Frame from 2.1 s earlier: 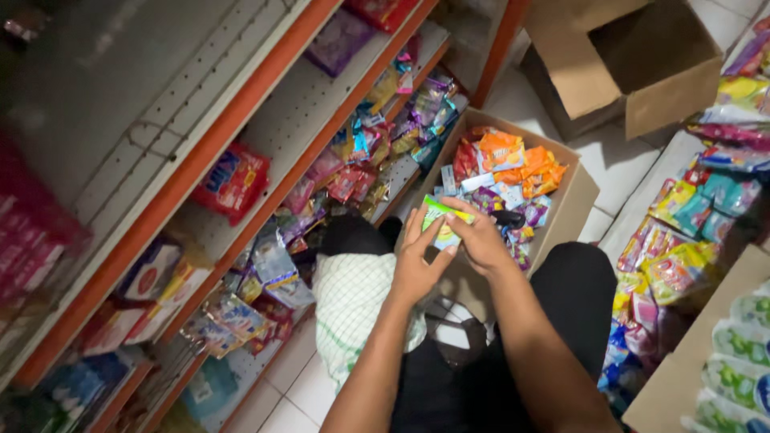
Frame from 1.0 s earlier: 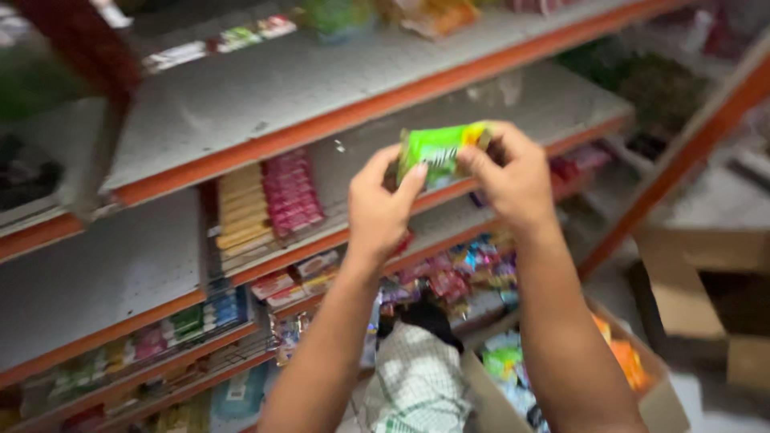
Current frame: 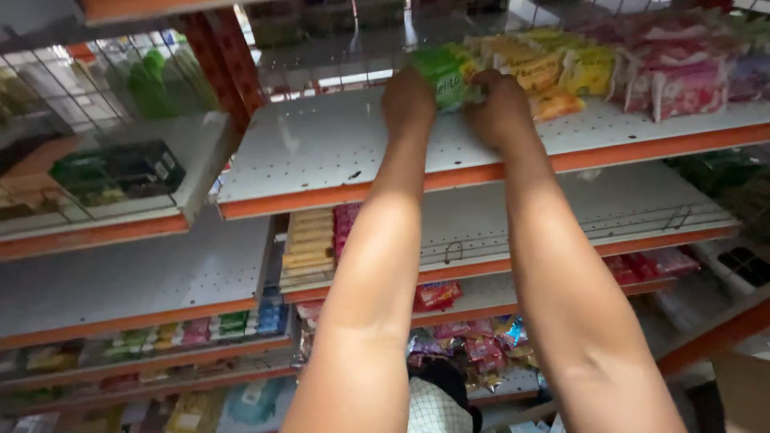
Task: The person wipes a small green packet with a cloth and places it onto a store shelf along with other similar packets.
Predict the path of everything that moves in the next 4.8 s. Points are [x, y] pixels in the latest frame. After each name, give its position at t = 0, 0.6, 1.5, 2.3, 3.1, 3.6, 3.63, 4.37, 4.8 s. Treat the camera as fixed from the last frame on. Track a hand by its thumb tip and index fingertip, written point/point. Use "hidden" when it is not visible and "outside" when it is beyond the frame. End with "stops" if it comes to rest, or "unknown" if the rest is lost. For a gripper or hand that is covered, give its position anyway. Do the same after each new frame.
white and green checkered cloth: [433, 411] [433, 411] [433, 411] [433, 411] [433, 411] [433, 411] [433, 411] outside outside
left hand: [421, 88]/[418, 88] [438, 113]/[434, 102] [513, 319]/[518, 311] outside outside outside outside outside outside
right hand: [469, 107]/[477, 80] [465, 110]/[472, 91] [542, 335]/[537, 332] outside outside outside outside outside outside

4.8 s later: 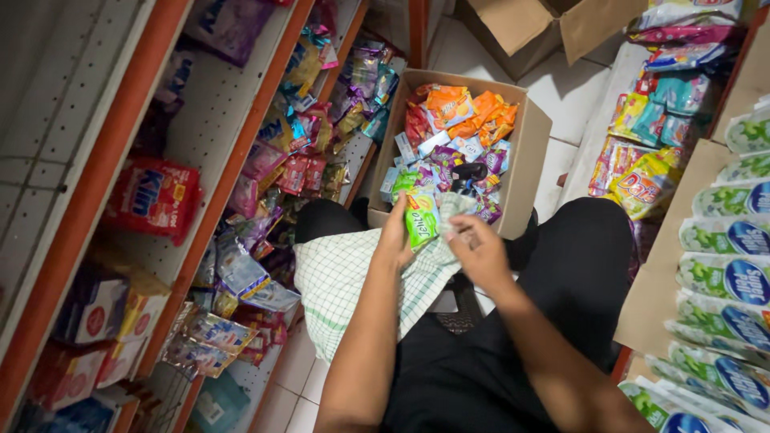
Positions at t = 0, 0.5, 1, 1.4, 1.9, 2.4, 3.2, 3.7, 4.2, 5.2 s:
right hand: [448, 237]/[450, 220] [411, 254]/[415, 222] [415, 249]/[423, 212] [422, 245]/[430, 210] [419, 248]/[417, 222] [416, 241]/[428, 203] [418, 244]/[424, 213] [424, 241]/[431, 210] [418, 252]/[422, 219] [411, 255]/[416, 224]

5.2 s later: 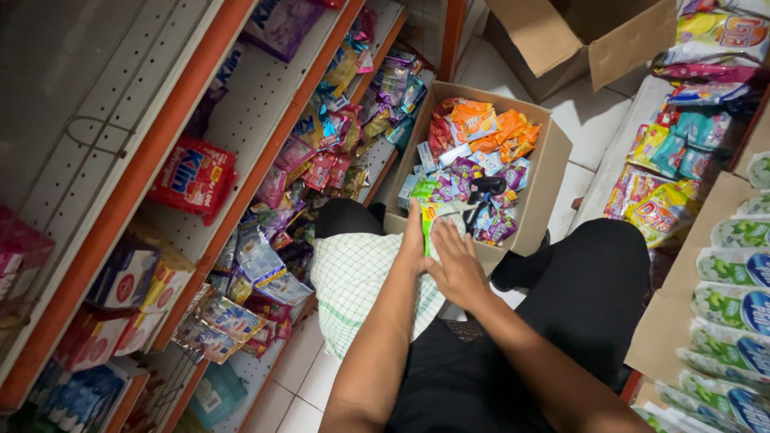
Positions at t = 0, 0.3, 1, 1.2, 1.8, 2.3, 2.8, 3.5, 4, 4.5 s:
small green soap packet: [430, 227] [436, 237] [442, 235] [444, 234] [423, 212] [421, 211] [436, 223] [440, 222] [454, 220] [426, 206]
left hand: [413, 197]/[446, 202] [439, 208]/[452, 211] [438, 208]/[454, 215] [432, 207]/[451, 210] [396, 199]/[419, 184] [423, 202]/[433, 192] [443, 209]/[452, 203] [430, 202]/[453, 204] [441, 218]/[447, 203] [431, 206]/[429, 193]
right hand: [427, 259]/[435, 230] [440, 247]/[452, 218] [436, 254]/[445, 224] [442, 248]/[458, 218] [424, 269]/[429, 232] [432, 255]/[445, 221] [440, 245]/[453, 213] [437, 249]/[451, 217] [450, 241]/[464, 213] [478, 226]/[471, 222]

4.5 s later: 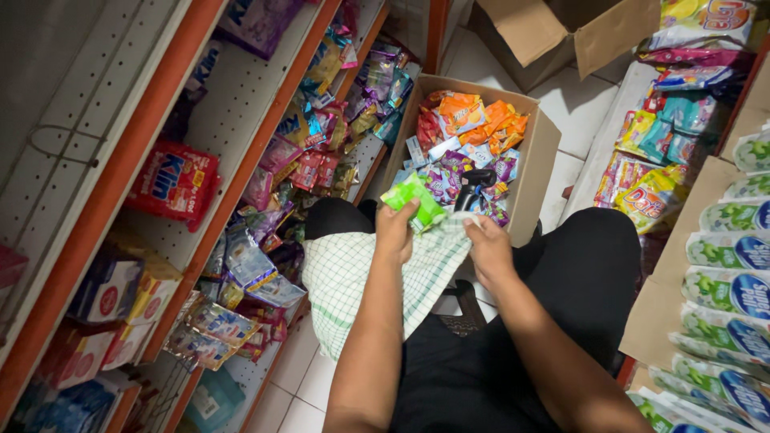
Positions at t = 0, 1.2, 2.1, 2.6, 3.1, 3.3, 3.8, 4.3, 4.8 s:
small green soap packet: [414, 202] hidden hidden [427, 214] [428, 213] [431, 212] [430, 208] stops
left hand: [418, 202]/[417, 189] [421, 200]/[438, 205] [421, 204]/[433, 209] [412, 199]/[440, 202] [414, 200]/[439, 204] [410, 198]/[434, 197] [410, 195]/[436, 192] [405, 193]/[430, 186] [401, 192]/[430, 186]
right hand: [467, 220]/[460, 216] [423, 246]/[433, 214] [430, 239]/[436, 210] [426, 244]/[436, 212] [426, 243]/[439, 210] [429, 239]/[446, 208] stops

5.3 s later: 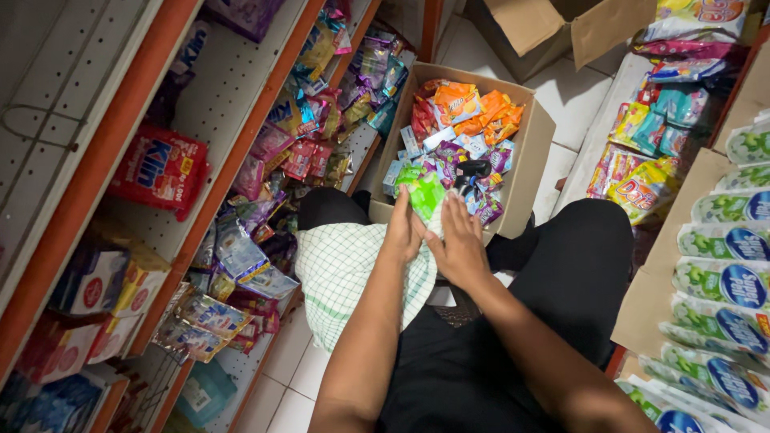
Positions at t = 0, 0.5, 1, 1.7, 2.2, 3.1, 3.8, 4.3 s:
small green soap packet: [427, 198] [427, 200] [414, 193] [427, 197] [439, 206] [423, 224] [419, 212] [417, 210]
left hand: [402, 185]/[427, 177] [402, 187]/[430, 182] [413, 195]/[415, 181] [423, 198]/[428, 188] [424, 196]/[433, 195] [420, 195]/[437, 194] [409, 190]/[436, 193] [404, 188]/[432, 188]
right hand: [428, 234]/[446, 202] [428, 237]/[447, 204] [421, 246]/[437, 207] [444, 222]/[444, 213] [446, 222]/[452, 215] [432, 229]/[442, 203] [421, 242]/[428, 208] [422, 239]/[429, 205]

